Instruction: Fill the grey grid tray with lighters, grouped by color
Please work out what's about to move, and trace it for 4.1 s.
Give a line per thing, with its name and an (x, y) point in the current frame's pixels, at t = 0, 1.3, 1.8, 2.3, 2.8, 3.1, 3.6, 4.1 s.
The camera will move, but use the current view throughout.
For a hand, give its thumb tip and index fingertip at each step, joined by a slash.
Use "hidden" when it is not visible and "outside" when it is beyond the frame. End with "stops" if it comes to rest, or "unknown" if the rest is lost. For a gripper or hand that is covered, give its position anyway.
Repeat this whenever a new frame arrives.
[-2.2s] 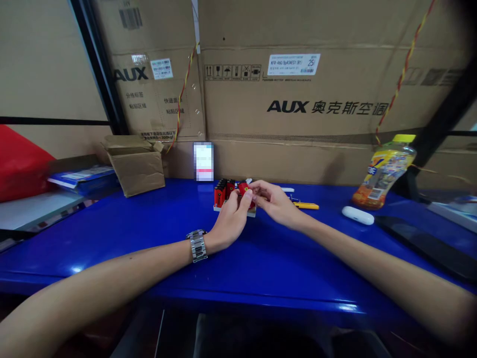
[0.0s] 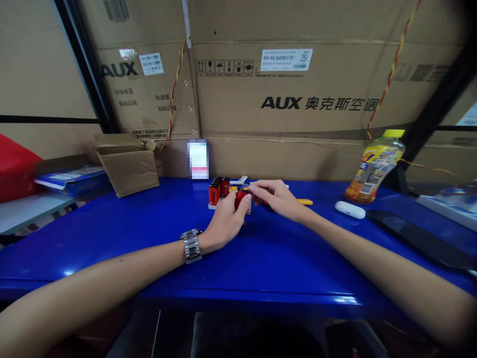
red lighter: (241, 198) (225, 189) stops
red lighter: hidden (266, 204) (271, 198) (259, 192) (242, 193) (240, 196) (242, 206) (242, 207)
left hand: (251, 195)/(247, 206) (261, 226)/(253, 234) (262, 226)/(252, 234) (252, 200)/(249, 204) (248, 192)/(251, 200) (248, 189)/(247, 208) (255, 207)/(244, 217) (253, 208)/(242, 219)
right hand: (250, 191)/(246, 198) (247, 186)/(242, 186) (271, 204)/(269, 202) (257, 192)/(259, 192) (251, 200)/(250, 194) (254, 197)/(251, 194) (254, 201)/(250, 199) (254, 203)/(251, 201)

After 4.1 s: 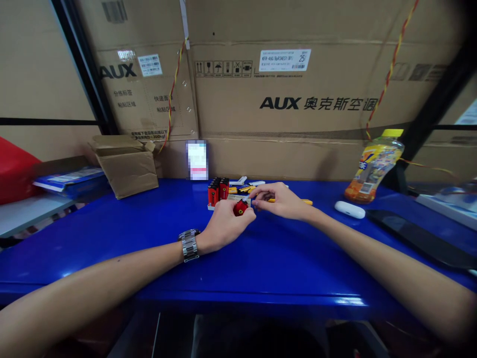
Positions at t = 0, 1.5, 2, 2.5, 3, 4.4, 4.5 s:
red lighter: (240, 208) (228, 192) (223, 191) stops
red lighter: (277, 210) (277, 210) (277, 210) (276, 204) (239, 192) (242, 208) (235, 203)
left hand: (252, 209)/(241, 220) (259, 225)/(247, 231) (259, 225)/(247, 231) (258, 218)/(251, 224) (248, 192)/(251, 201) (249, 189)/(244, 214) (253, 196)/(242, 216)
right hand: (253, 203)/(250, 201) (232, 187)/(233, 185) (243, 188)/(239, 189) (278, 211)/(275, 209) (242, 196)/(245, 191) (248, 198)/(249, 208) (248, 201)/(249, 210)

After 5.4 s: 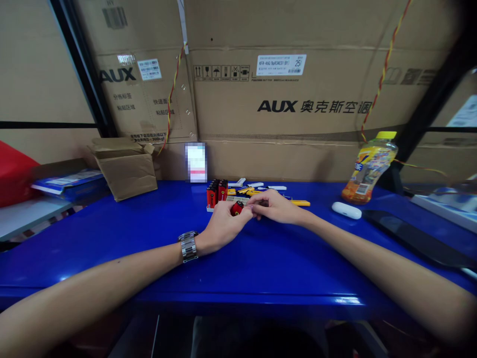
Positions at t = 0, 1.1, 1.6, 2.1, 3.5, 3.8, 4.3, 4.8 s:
grey grid tray: (227, 206) (227, 206) (227, 206) (228, 213) (238, 209) stops
red lighter: (236, 209) (235, 189) (224, 198) (222, 202) (229, 204) stops
yellow lighter: hidden hidden hidden hidden (259, 178) (256, 181) (260, 190) (262, 189)
left hand: (253, 207)/(238, 221) (209, 171)/(206, 170) unknown
right hand: (247, 209)/(247, 214) (240, 182)/(243, 183) (225, 194)/(225, 191) (227, 198)/(226, 186) (254, 182)/(253, 176) (248, 179)/(250, 182) (260, 174)/(259, 193) (263, 176)/(261, 191)

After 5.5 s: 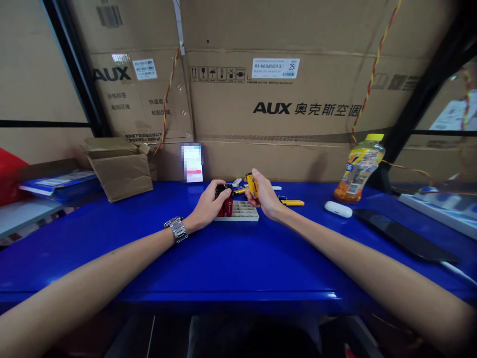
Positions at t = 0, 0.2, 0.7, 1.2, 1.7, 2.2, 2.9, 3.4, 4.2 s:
yellow lighter: (251, 185) (247, 188) (239, 196) (239, 196) (239, 196) (234, 193) stops
yellow lighter: hidden hidden hidden (262, 202) (256, 185) (256, 182) (258, 185) (254, 185) (263, 175)
right hand: (252, 170)/(248, 182) (242, 177)/(245, 184) (237, 192)/(241, 199) (267, 203)/(262, 199) (255, 188)/(257, 189) (245, 177)/(258, 192) (248, 187)/(259, 194) (244, 179)/(252, 194) (255, 166)/(254, 176)

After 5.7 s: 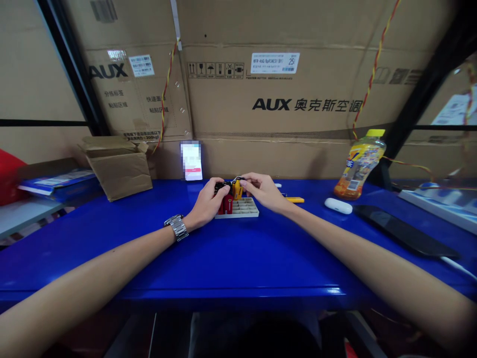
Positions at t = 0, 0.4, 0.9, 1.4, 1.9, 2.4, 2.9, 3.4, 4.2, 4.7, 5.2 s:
grey grid tray: (238, 208) (238, 208) (238, 208) (238, 208) (238, 208) (238, 208) (238, 208) (238, 208) (238, 208) (237, 209) (204, 207)
red lighter: (229, 204) (229, 204) (229, 204) (229, 204) (229, 204) (229, 204) (229, 204) (229, 204) (229, 204) (228, 202) (194, 200)
yellow lighter: (294, 200) (294, 200) (288, 199) (279, 202) (254, 177) (255, 175) (260, 180) (260, 180) (246, 191) (238, 196) (207, 193)
left hand: (227, 186)/(226, 183) (227, 186)/(226, 183) (228, 185)/(230, 175) (238, 198)/(240, 183) (237, 199)/(222, 174) (238, 198)/(223, 178) (238, 198)/(224, 179) (238, 198)/(224, 180) (239, 201)/(225, 179) (235, 203)/(228, 181) (201, 199)/(202, 184)
right hand: (241, 182)/(239, 184) (246, 182)/(244, 179) (279, 193)/(281, 189) (288, 207)/(279, 202) (250, 178)/(250, 184) (246, 174)/(251, 180) (262, 167)/(258, 181) (262, 168)/(258, 181) (242, 187)/(239, 185) (255, 188)/(243, 186) (254, 190)/(245, 188)

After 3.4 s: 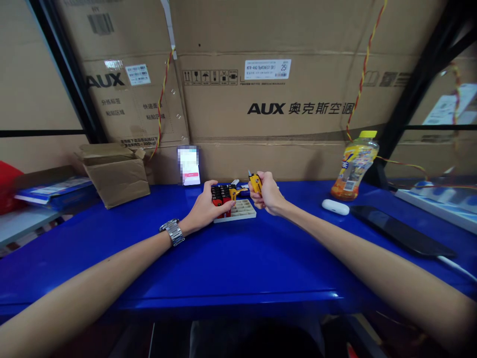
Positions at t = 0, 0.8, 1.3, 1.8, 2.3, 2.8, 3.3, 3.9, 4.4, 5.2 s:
grey grid tray: (236, 211) (236, 211) (234, 213) (201, 211) (202, 212) (227, 213) stops
red lighter: (227, 206) (227, 206) (225, 206) (191, 205) (193, 205) (218, 206) stops
yellow lighter: (255, 184) (241, 195) (234, 200) (203, 199) (203, 199) (226, 198) (225, 198) (226, 199) hidden hidden
yellow lighter: hidden hidden hidden (222, 194) (223, 197) (244, 189) (253, 191) (245, 194) (227, 200) (227, 203)
left hand: (234, 203)/(220, 184) (235, 205)/(221, 183) (231, 208)/(224, 186) (197, 205)/(199, 189) (200, 207)/(198, 187) (224, 208)/(210, 184) (223, 208)/(211, 187) (223, 207)/(212, 187) (223, 209)/(212, 187) (224, 213)/(215, 187)
right hand: (257, 172)/(253, 185) (237, 192)/(236, 189) (251, 192)/(240, 190) (251, 193)/(242, 192) (228, 199)/(226, 195) (239, 190)/(243, 186) (254, 178)/(252, 185) (241, 179)/(244, 187) (229, 198)/(229, 195) (240, 194)/(235, 195)

